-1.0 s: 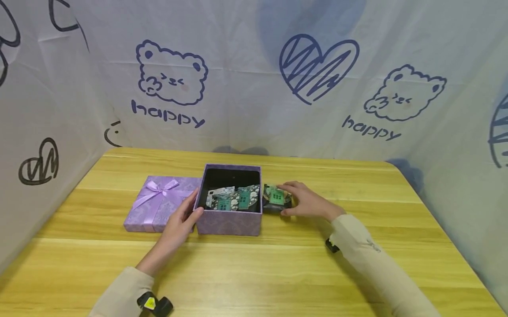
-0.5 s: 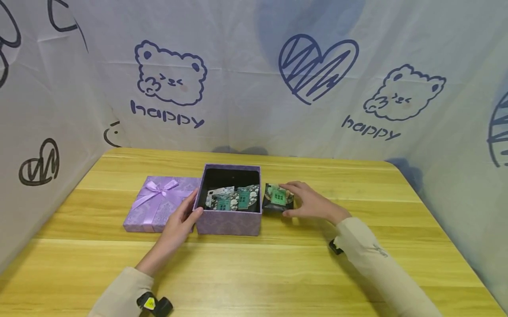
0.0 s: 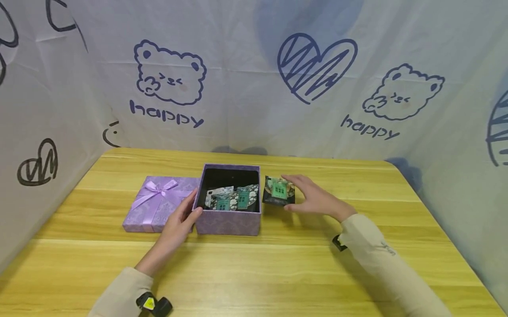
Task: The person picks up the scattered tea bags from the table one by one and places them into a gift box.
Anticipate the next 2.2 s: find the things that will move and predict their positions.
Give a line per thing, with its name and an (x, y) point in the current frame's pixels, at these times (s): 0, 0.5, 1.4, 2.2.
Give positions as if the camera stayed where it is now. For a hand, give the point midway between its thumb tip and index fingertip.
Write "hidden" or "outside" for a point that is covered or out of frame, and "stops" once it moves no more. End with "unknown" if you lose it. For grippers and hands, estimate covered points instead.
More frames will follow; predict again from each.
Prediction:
green and black tea bag packet: (279, 191) (278, 182) (264, 180) (241, 182)
right hand: (280, 190) (279, 182) (265, 178) (243, 180)

